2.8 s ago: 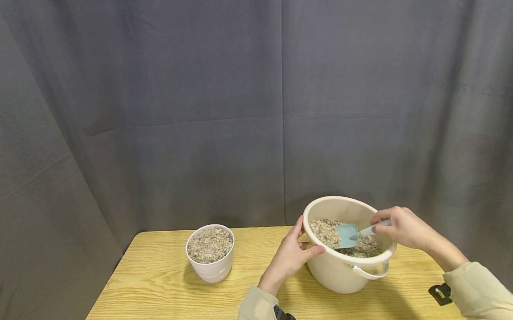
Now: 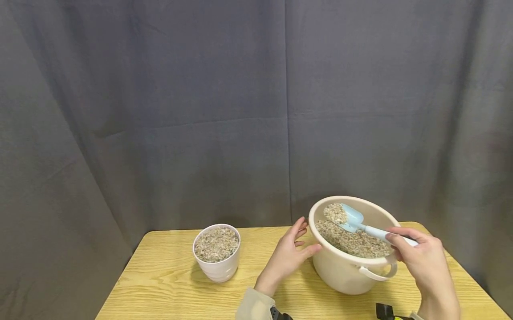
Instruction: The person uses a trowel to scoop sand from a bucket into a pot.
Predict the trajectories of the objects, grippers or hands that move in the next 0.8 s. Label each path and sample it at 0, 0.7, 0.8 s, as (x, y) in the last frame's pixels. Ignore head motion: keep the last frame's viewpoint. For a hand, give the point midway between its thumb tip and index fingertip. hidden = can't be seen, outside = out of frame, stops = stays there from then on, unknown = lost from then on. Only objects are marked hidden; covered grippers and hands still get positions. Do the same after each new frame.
light blue trowel: (363, 227) (353, 221) hidden
left hand: (309, 225) (273, 228) unknown

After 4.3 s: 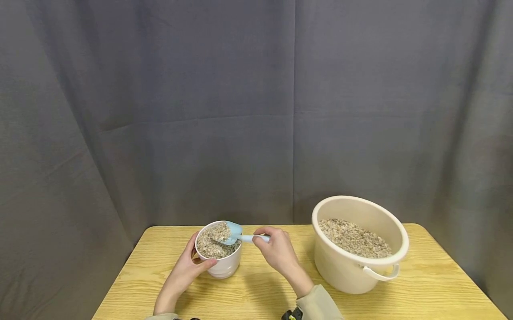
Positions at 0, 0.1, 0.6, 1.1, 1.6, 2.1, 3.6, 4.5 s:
light blue trowel: (239, 236) (238, 237) (238, 235) (239, 235) (243, 235) (244, 235) (247, 228) hidden
right hand: (256, 232) (255, 232) (252, 231) (254, 230) (260, 233) (262, 233) (258, 217) unknown

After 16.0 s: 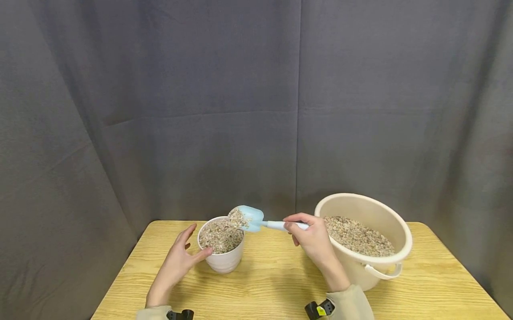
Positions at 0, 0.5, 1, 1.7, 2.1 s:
light blue trowel: (263, 223) (256, 226) (252, 223) (250, 219) hidden
right hand: (284, 220) (275, 220) (269, 217) (266, 210) unknown

